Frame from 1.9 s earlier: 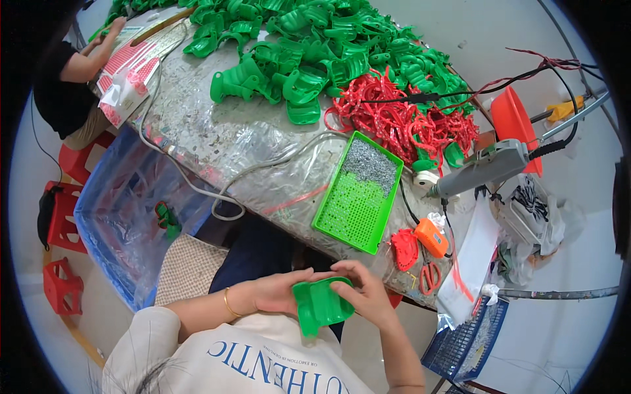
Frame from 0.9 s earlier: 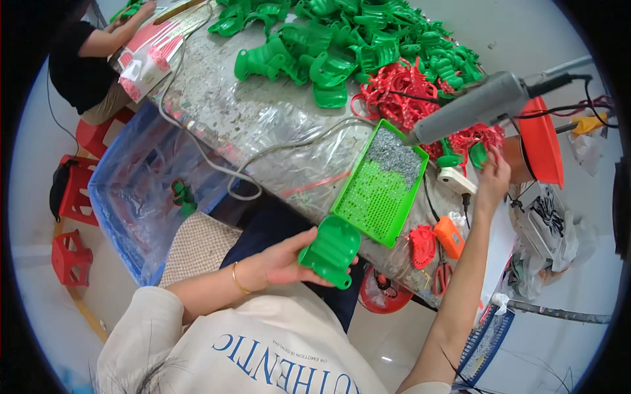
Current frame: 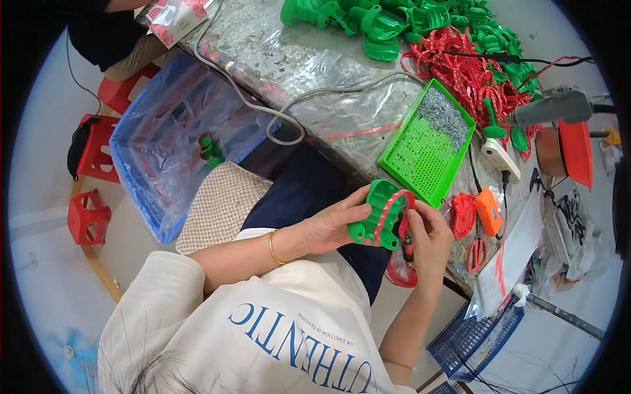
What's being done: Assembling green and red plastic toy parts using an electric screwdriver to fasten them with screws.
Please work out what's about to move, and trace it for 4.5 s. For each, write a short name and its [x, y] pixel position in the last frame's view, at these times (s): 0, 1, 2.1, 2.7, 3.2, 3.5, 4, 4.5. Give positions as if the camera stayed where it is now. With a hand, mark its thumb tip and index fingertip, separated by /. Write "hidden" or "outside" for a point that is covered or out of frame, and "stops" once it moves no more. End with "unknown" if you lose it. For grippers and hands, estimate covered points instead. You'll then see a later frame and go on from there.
green plastic toy jaw shell: [379, 214] [378, 218] [363, 223] [359, 225] [366, 223] [370, 223] [362, 219] [362, 218]
red U-shaped toy teeth strip: [391, 207] [387, 209] [375, 204] [375, 205] [377, 212] [381, 217] [378, 206] [379, 205]
left hand: [371, 206]/[387, 189] [377, 231]/[385, 187] [349, 199]/[384, 215] [348, 202]/[382, 217] [365, 228]/[380, 192] [369, 250]/[380, 195] [356, 210]/[379, 195] [352, 201]/[376, 197]
right hand: [413, 211]/[414, 205] [398, 213]/[399, 210] [387, 227]/[395, 202] [384, 227]/[391, 207] [391, 223]/[393, 220] [382, 227]/[382, 221] [397, 222]/[395, 217] [389, 219]/[390, 220]

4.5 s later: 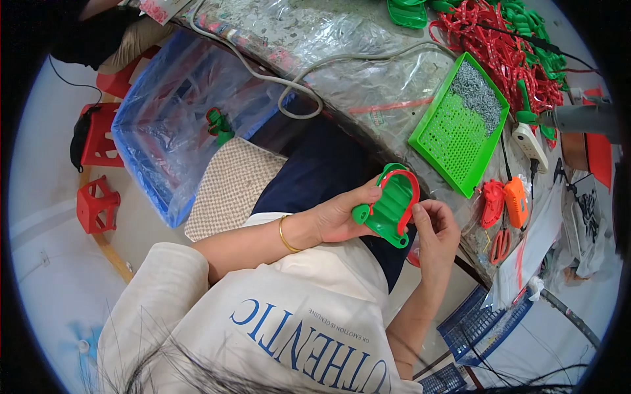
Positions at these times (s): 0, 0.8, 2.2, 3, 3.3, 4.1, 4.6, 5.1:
green plastic toy jaw shell: [388, 205] [384, 208] [410, 213] [404, 200] [403, 199] [404, 199] [405, 201] [407, 208]
red U-shaped toy teeth strip: [407, 190] [403, 189] [429, 193] [422, 182] [420, 179] [421, 181] [422, 181] [425, 186]
gray electric screwdriver: [582, 118] [582, 118] [599, 175] [522, 188] [519, 187] [537, 201] [524, 192] [528, 207]
left hand: [380, 187]/[404, 179] [372, 178]/[405, 190] [403, 185]/[432, 201] [397, 174]/[424, 192] [394, 174]/[423, 190] [397, 173]/[424, 189] [396, 174]/[424, 191] [399, 184]/[425, 189]
right hand: [418, 206]/[418, 206] [413, 213]/[420, 188] [597, 174]/[582, 120] [504, 155]/[510, 150] [502, 154]/[507, 151] [525, 166]/[527, 156] [503, 159]/[509, 148] [509, 173]/[512, 160]

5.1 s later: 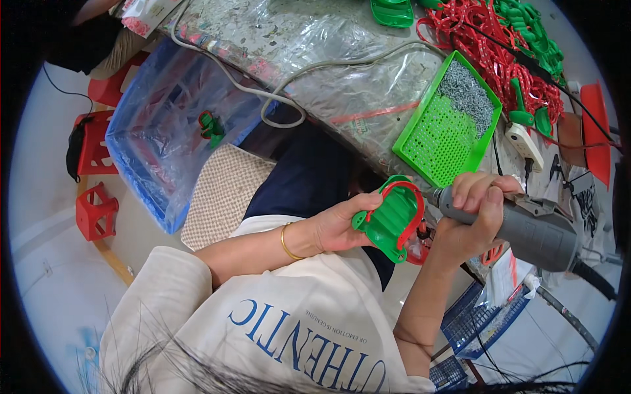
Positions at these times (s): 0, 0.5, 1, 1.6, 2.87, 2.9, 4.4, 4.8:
red U-shaped toy teeth strip: [409, 195] [419, 202] [419, 193] [416, 189] [420, 190] [420, 191] [412, 185] [406, 178]
gray electric screwdriver: [513, 225] [557, 232] [512, 209] [512, 209] [508, 273] [505, 270] [529, 220] [499, 221]
left hand: [382, 194]/[410, 197] [389, 193]/[419, 211] [391, 187]/[420, 206] [388, 183]/[417, 202] [394, 185]/[421, 197] [394, 186]/[422, 198] [383, 177]/[414, 196] [382, 177]/[411, 188]
right hand: [493, 189]/[498, 174] [552, 201]/[557, 183] [498, 178]/[505, 171] [500, 180]/[508, 172] [486, 244]/[499, 228] [487, 248]/[500, 232] [519, 190]/[524, 178] [465, 192]/[480, 173]

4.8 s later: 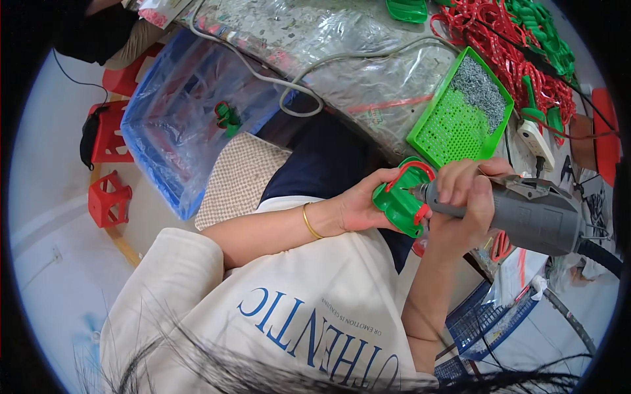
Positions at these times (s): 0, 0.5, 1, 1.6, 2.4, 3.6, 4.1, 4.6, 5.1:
green plastic toy jaw shell: [403, 199] [402, 202] [398, 203] [341, 159] hidden hidden hidden hidden hidden
red U-shaped toy teeth strip: [419, 168] [415, 167] [413, 168] [359, 143] hidden hidden hidden hidden hidden
gray electric screwdriver: [508, 210] [474, 199] [453, 203] [578, 281] [604, 170] hidden hidden hidden hidden
green plastic toy jaw shell: hidden hidden hidden outside outside [398, 206] [404, 208] [406, 200] [397, 184]
red U-shaped toy teeth strip: hidden hidden hidden hidden hidden hidden hidden [571, 109] [576, 126]
left hand: [396, 166]/[424, 178] [399, 167]/[424, 178] [399, 173]/[420, 177] [339, 137]/[357, 121] outside [406, 171]/[433, 173] [411, 167]/[437, 175] [404, 163]/[435, 174] [391, 151]/[426, 175]
right hand: [475, 178]/[489, 161] [462, 170]/[469, 152] [452, 183]/[460, 167] [576, 248]/[585, 208] [577, 163]/[582, 149] [432, 189]/[443, 172] [548, 106]/[547, 102] [559, 99]/[557, 98] [584, 138]/[583, 132]

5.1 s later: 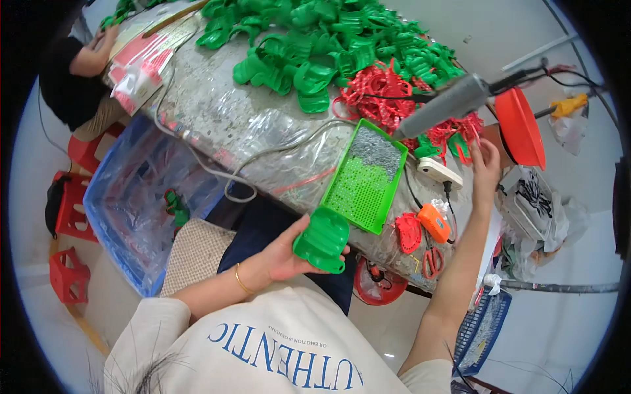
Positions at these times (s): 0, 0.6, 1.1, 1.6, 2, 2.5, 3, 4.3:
gray electric screwdriver: [444, 106] [444, 106] [444, 106] [444, 106] [444, 106] [444, 106] [444, 106] [455, 144]
green plastic toy jaw shell: [322, 239] [338, 242] [335, 228] [332, 232] [333, 233] [332, 237] [323, 246] [325, 256]
red U-shaped toy teeth strip: [469, 141] [335, 229] [347, 224] [341, 232] [345, 236] [340, 231] [333, 225] [337, 240]
left hand: [309, 214]/[342, 226] [324, 220]/[352, 228] [327, 229]/[334, 199] [312, 239]/[332, 203] [317, 243]/[334, 206] [331, 253]/[336, 212] [302, 225]/[335, 231] [316, 240]/[342, 249]
right hand: [478, 146]/[477, 142] [350, 222]/[350, 210] [355, 242]/[359, 234] [355, 232]/[356, 228] [356, 232]/[356, 229] [352, 233]/[354, 233] [343, 245]/[348, 226] [444, 153]/[438, 124]

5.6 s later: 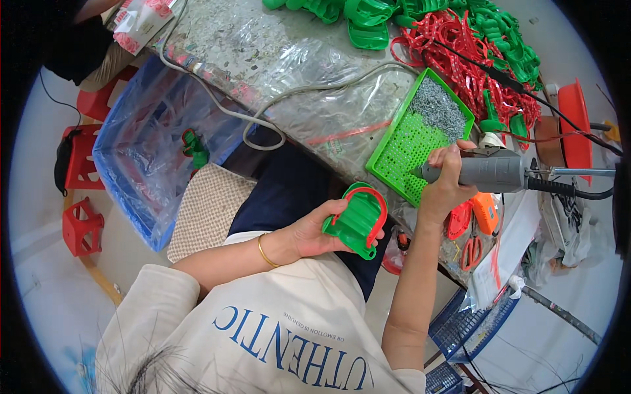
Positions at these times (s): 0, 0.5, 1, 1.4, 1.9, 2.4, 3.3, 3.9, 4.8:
gray electric screwdriver: [480, 171] [497, 186] [476, 205] [465, 208] [477, 220] [485, 183] [492, 217] [459, 249] [508, 250]
right hand: [452, 145]/[456, 141] [473, 153]/[478, 145] [445, 172]/[454, 156] [437, 174]/[446, 158] [452, 186]/[462, 166] [459, 155]/[466, 145] [471, 183]/[478, 166] [433, 221]/[446, 197] [482, 219]/[500, 196]

